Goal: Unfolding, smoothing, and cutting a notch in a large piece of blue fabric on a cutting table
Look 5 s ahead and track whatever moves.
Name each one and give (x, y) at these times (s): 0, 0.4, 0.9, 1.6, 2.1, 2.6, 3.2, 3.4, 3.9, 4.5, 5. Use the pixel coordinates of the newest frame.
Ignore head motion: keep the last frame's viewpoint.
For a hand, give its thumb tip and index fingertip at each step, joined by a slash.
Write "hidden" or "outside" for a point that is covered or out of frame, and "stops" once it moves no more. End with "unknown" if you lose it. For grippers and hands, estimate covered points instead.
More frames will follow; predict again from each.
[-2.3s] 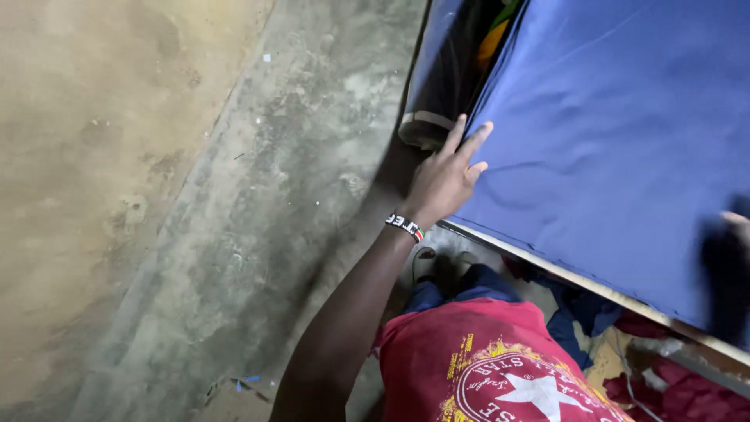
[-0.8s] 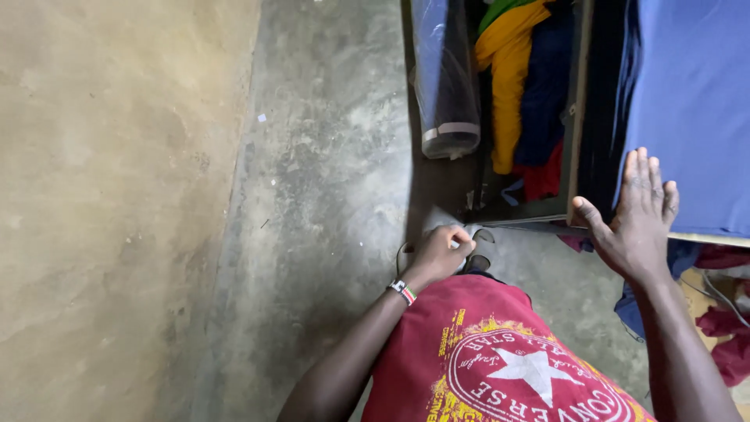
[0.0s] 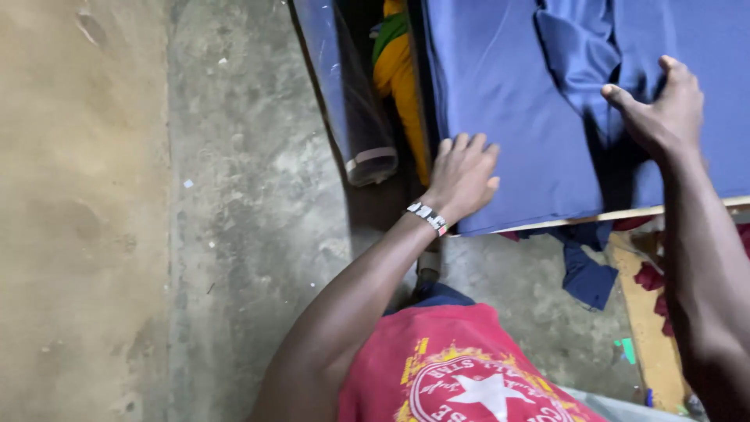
large blue fabric sheet: (586, 53) (599, 45) (582, 1) (459, 53) (389, 67) (338, 99) (265, 136) (272, 128) (272, 124) (301, 131) (322, 170)
left hand: (496, 180)/(492, 157) (492, 179)/(485, 163) (529, 49)/(503, 55) (350, 116)/(355, 100) (291, 132)/(290, 107) (285, 142)/(295, 136) (273, 211)/(279, 217) (291, 202)/(301, 208) (294, 208)/(299, 221) (322, 220)/(331, 218) (190, 240)/(187, 256)
right hand: (604, 90)/(657, 62) (682, 56)/(675, 43) (557, 110)/(546, 110) (416, 195)/(398, 181) (341, 199)/(336, 200) (268, 222)/(266, 230) (263, 238)/(266, 241) (277, 225)/(278, 229) (297, 241)/(294, 242) (310, 235)/(311, 239) (453, 164)/(451, 170)

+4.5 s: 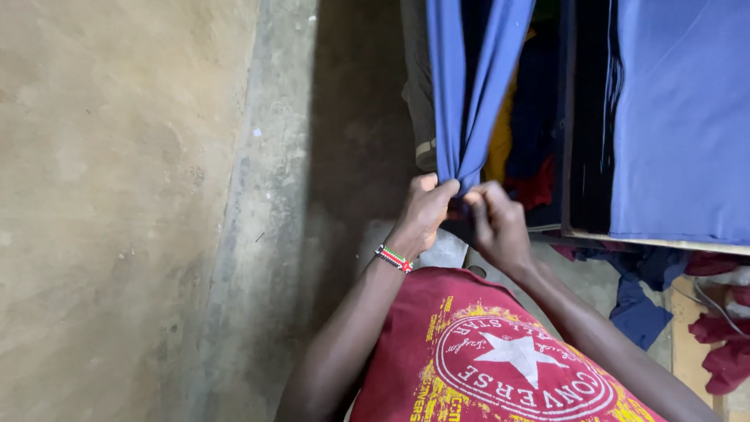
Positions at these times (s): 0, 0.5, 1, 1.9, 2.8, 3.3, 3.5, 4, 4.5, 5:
large blue fabric sheet: (475, 88) (506, 130) (534, 130) (521, 90) (512, 74) (503, 68) (503, 64) (507, 54) (508, 50) (525, 40)
left hand: (457, 186)/(463, 186) (351, 173)/(348, 188) (395, 171)/(398, 171) (535, 133)/(517, 154) (502, 170)/(506, 176) (494, 168)/(499, 185) (493, 166)/(496, 183) (506, 152)/(498, 171) (504, 137)/(489, 155) (526, 135)/(506, 157)
right hand: (472, 194)/(469, 198) (654, 151)/(644, 157) (683, 169)/(675, 159) (532, 145)/(538, 144) (511, 187)/(516, 179) (505, 184)/(508, 177) (504, 180)/(507, 174) (499, 182)/(501, 175) (533, 187)/(531, 179) (502, 174)/(502, 164)

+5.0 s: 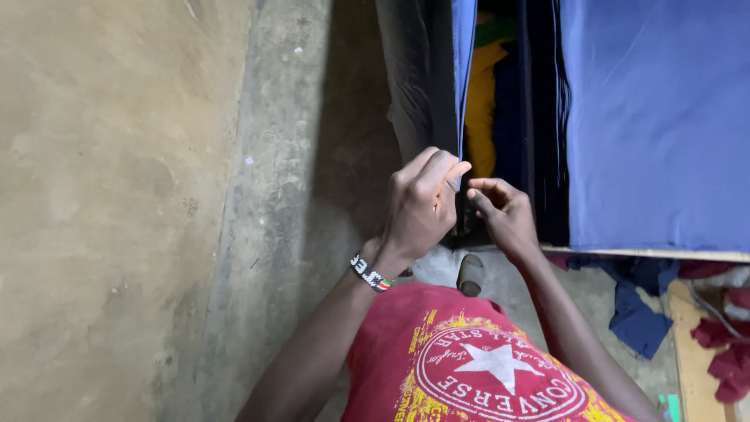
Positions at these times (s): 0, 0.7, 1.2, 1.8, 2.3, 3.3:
large blue fabric sheet: (455, 76) (426, 77) (346, 37) (423, 30) (716, 106) outside
left hand: (465, 160)/(452, 181) outside/(76, 114) (46, 91)/(59, 132) (129, 32)/(132, 69) (451, 165)/(457, 174) (510, 172)/(513, 186)
right hand: (470, 192)/(469, 183) (460, 96)/(418, 123) (400, 92)/(390, 97) (738, 72)/(744, 108) outside outside

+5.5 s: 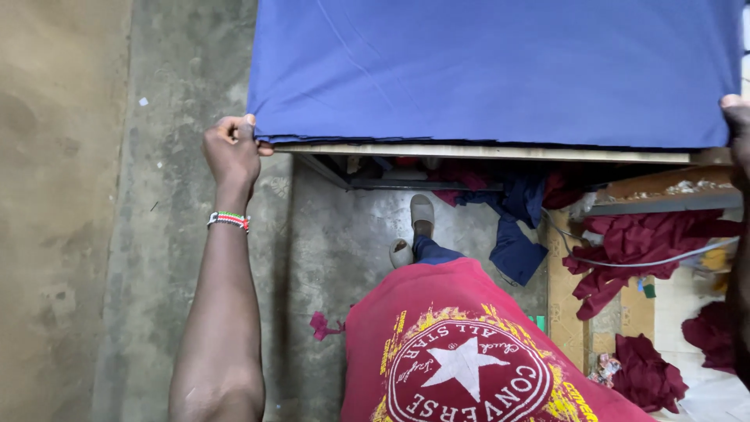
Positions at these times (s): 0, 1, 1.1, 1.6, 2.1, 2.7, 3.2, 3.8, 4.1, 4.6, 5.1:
large blue fabric sheet: (492, 70) (489, 64) (488, 64) (496, 52) (509, 4) outside outside outside outside outside outside
left hand: (249, 115)/(252, 133) (251, 113)/(256, 130) (251, 112)/(254, 130) (255, 112)/(239, 96) (550, 36)/outside (550, 40)/outside (540, 37)/outside outside outside outside outside
right hand: (726, 94)/(713, 91) (732, 89)/(741, 85) (733, 91)/(742, 82) (734, 101)/(735, 114) (732, 111)/(734, 118) (646, 13)/outside (681, 26)/outside (680, 29)/outside (679, 30)/outside (677, 31)/outside (680, 37)/outside

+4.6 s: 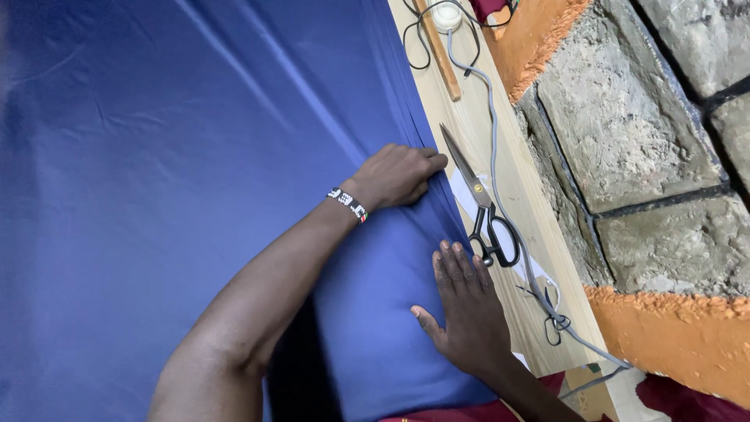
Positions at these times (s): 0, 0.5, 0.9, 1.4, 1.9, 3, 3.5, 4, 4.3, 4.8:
large blue fabric sheet: (223, 205) (235, 266) (247, 270) (246, 261) (243, 254) (223, 206) (219, 181) (212, 186) (211, 200) (221, 240)
left hand: (419, 181)/(428, 172) (431, 173)/(446, 169) (435, 183)/(442, 169) (459, 185)/(453, 164) (459, 181)/(445, 143) (466, 200)/(448, 162) (464, 194)/(446, 151) (462, 189)/(448, 154) (480, 188)/(443, 154) (493, 245)/(456, 202)
right hand: (413, 308)/(434, 254) (415, 318)/(435, 264) (417, 316)/(437, 261) (420, 314)/(441, 271) (439, 201)/(432, 196) (389, 66)/(400, 54) (371, 45)/(387, 50) (373, 67)/(401, 48) (392, 82)/(409, 79) (416, 134)/(427, 126)

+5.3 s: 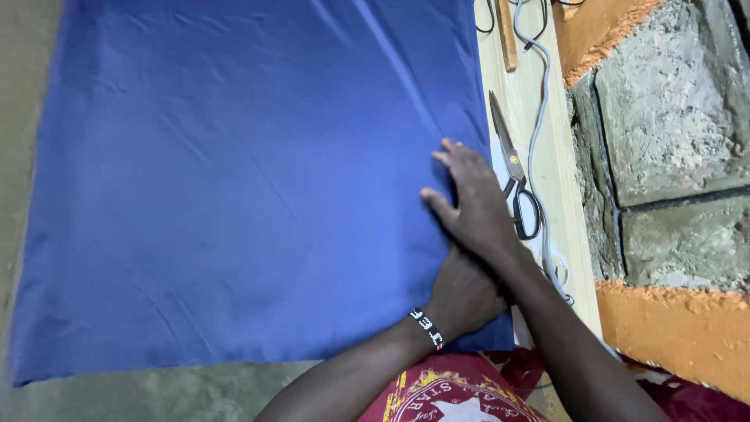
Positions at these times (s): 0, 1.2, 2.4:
large blue fabric sheet: (264, 188) (269, 259) (225, 246)
left hand: (524, 290)/(506, 267) (129, 302)/(88, 272) (41, 322)/(15, 328)
right hand: (424, 189)/(433, 155) (421, 309)/(460, 263) (437, 306)/(469, 262)

